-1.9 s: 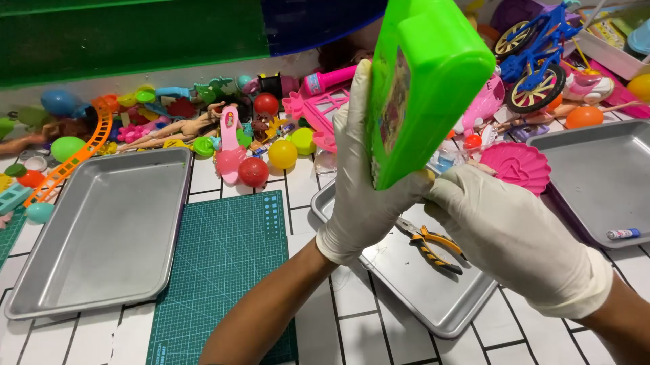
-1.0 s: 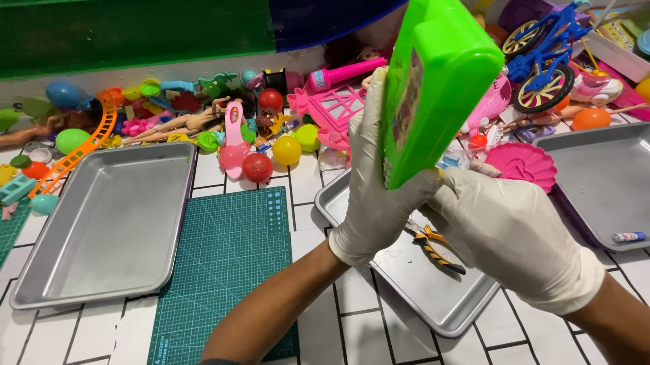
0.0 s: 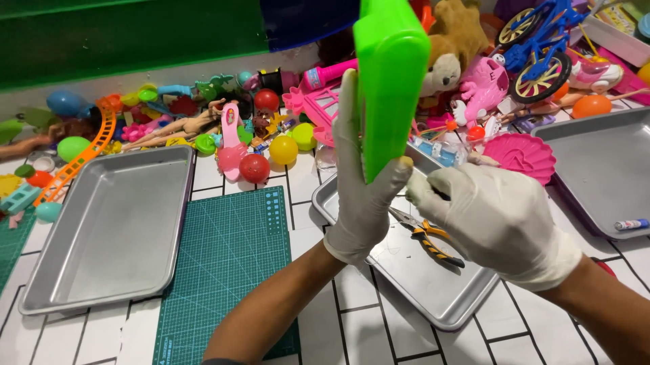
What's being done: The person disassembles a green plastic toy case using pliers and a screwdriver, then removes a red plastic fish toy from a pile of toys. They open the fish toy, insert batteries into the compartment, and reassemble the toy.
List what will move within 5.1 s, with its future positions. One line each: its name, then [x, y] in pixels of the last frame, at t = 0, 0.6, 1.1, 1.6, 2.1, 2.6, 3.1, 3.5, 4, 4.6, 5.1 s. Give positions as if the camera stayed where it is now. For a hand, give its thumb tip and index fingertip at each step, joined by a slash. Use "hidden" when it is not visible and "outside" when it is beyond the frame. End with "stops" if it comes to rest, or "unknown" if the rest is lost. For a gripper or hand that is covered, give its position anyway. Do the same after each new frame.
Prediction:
green plastic toy phone case: [390, 81] [385, 81] [397, 81] [408, 82] [394, 81] [404, 83] [420, 85] [435, 91] [439, 96] [434, 91] [442, 89]
left hand: [405, 161]/[347, 79] [412, 162]/[350, 89] [422, 157]/[356, 83] [428, 155]/[360, 76] [427, 163]/[353, 88] [441, 167]/[358, 87] [446, 165]/[365, 77] [450, 169]/[369, 77] [446, 177]/[370, 80] [436, 172]/[366, 83] [449, 168]/[372, 76]
right hand: [433, 182]/[409, 166] [441, 175]/[406, 163] [411, 181]/[429, 185] [421, 177]/[427, 179] [423, 182]/[438, 189] [417, 185]/[430, 181] [418, 192]/[423, 183] [425, 190]/[424, 187] [429, 193]/[426, 187] [430, 188]/[420, 184] [434, 192]/[437, 180]

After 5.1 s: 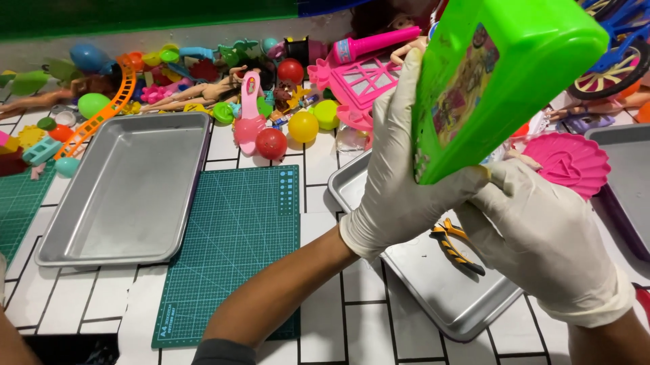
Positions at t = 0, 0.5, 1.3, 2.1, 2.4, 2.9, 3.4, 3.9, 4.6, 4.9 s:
green plastic toy phone case: [493, 76] [465, 75] [474, 85] [470, 92] [473, 94] [440, 84] [295, 91] [292, 43] [338, 42] [301, 138]
left hand: [486, 173]/[407, 53] [471, 153]/[399, 62] [483, 157]/[412, 67] [482, 157]/[412, 63] [480, 157]/[413, 64] [456, 131]/[400, 55] [331, 105]/[262, 42] [210, 68]/[278, 9] [270, 84]/[321, 56] [223, 160]/[309, 130]
right hand: [460, 194]/[466, 181] [447, 195]/[445, 181] [467, 180]/[450, 167] [455, 185]/[466, 179] [458, 183]/[461, 175] [437, 206]/[448, 182] [411, 228]/[426, 230] [421, 218]/[434, 229] [426, 206]/[427, 197] [437, 186]/[430, 180]

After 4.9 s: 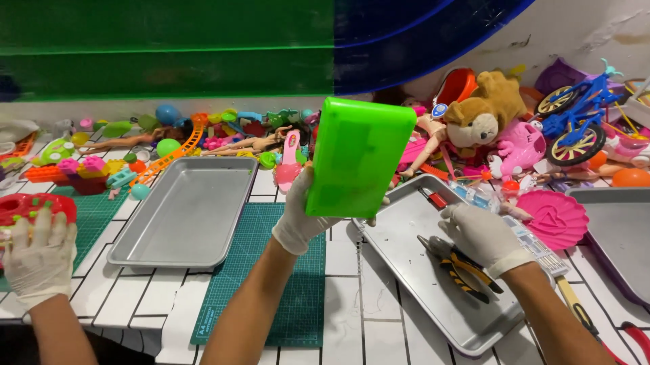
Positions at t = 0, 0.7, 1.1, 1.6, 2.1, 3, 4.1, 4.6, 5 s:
green plastic toy phone case: [357, 159] [386, 190] [389, 194] [392, 187] [392, 190] [317, 125] [311, 158] [325, 124] [316, 94]
left hand: [311, 167]/[360, 157] [381, 229]/[371, 176] [385, 227]/[364, 178] [396, 240]/[348, 175] [370, 207]/[362, 187] [300, 152]/[304, 145] [299, 172]/[304, 160] [310, 128]/[312, 115] [304, 99]/[303, 91]
right hand: [447, 225]/[441, 221] [368, 225]/[407, 148] [367, 225]/[405, 156] [384, 195]/[384, 171] [395, 195]/[398, 171] [353, 297]/[356, 308] [349, 132]/[346, 141] [329, 140]/[327, 132] [391, 116]/[392, 119]

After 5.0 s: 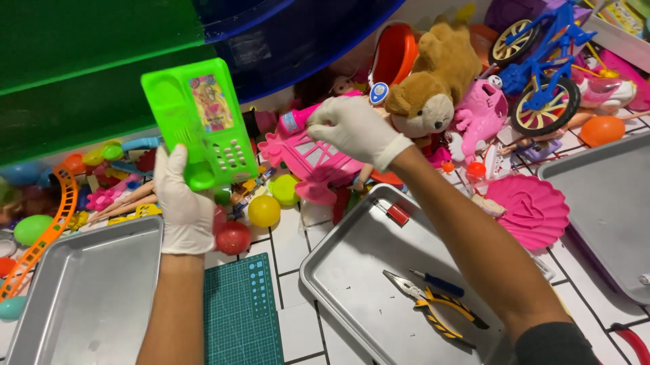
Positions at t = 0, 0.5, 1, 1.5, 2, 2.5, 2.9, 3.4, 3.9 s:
green plastic toy phone case: [199, 125] [192, 114] [200, 142] [193, 148] stops
pink toy sandal: [204, 214] [204, 214] [204, 214] [204, 214] [204, 214] [200, 213] [205, 204] [206, 201] [197, 198]
left hand: [179, 146]/[174, 130] [179, 138]/[168, 123] [194, 157]/[192, 139] [195, 156]/[185, 145] [193, 199]/[179, 200] [222, 222]/[206, 219] [210, 213]/[194, 214] [180, 210]/[173, 193] [176, 211]/[172, 194]
right hand: [312, 134]/[314, 135] [361, 102]/[363, 105] [448, 129]/[445, 127] [464, 225]/[450, 215] [410, 316]/[402, 299] [401, 285]/[393, 274] [388, 295]/[391, 288] stops

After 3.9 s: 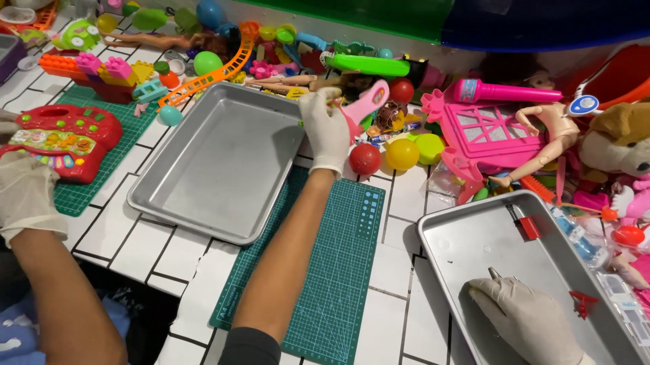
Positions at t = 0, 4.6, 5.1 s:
pink toy sandal: [357, 112] [372, 141] [372, 141]
left hand: [332, 112]/[341, 95] [262, 69]/[260, 65] [271, 53]/[267, 48]

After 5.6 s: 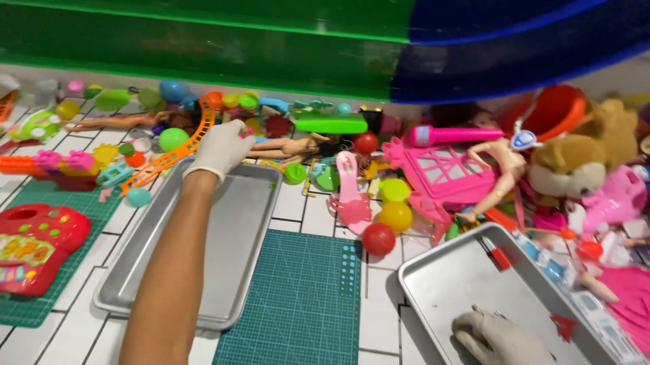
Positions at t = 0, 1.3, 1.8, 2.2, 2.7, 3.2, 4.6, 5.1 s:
small teal plastic toy piece: [320, 169] [320, 169] [320, 169] [320, 169] [320, 169] [319, 177] [267, 201] [315, 200]
left hand: [253, 141]/[246, 137] [375, 248]/[363, 223] [332, 226]/[327, 238] [327, 225]/[323, 241] [327, 228]/[322, 239] [318, 212]/[309, 195] [268, 203]/[256, 198] [305, 221]/[306, 209]
right hand: [459, 339]/[457, 337] [462, 330]/[457, 305] [325, 192]/[318, 172] [328, 184]/[337, 179] [348, 175]/[348, 164] [328, 189]/[318, 155] [275, 135]/[269, 129] [295, 123]/[292, 125]

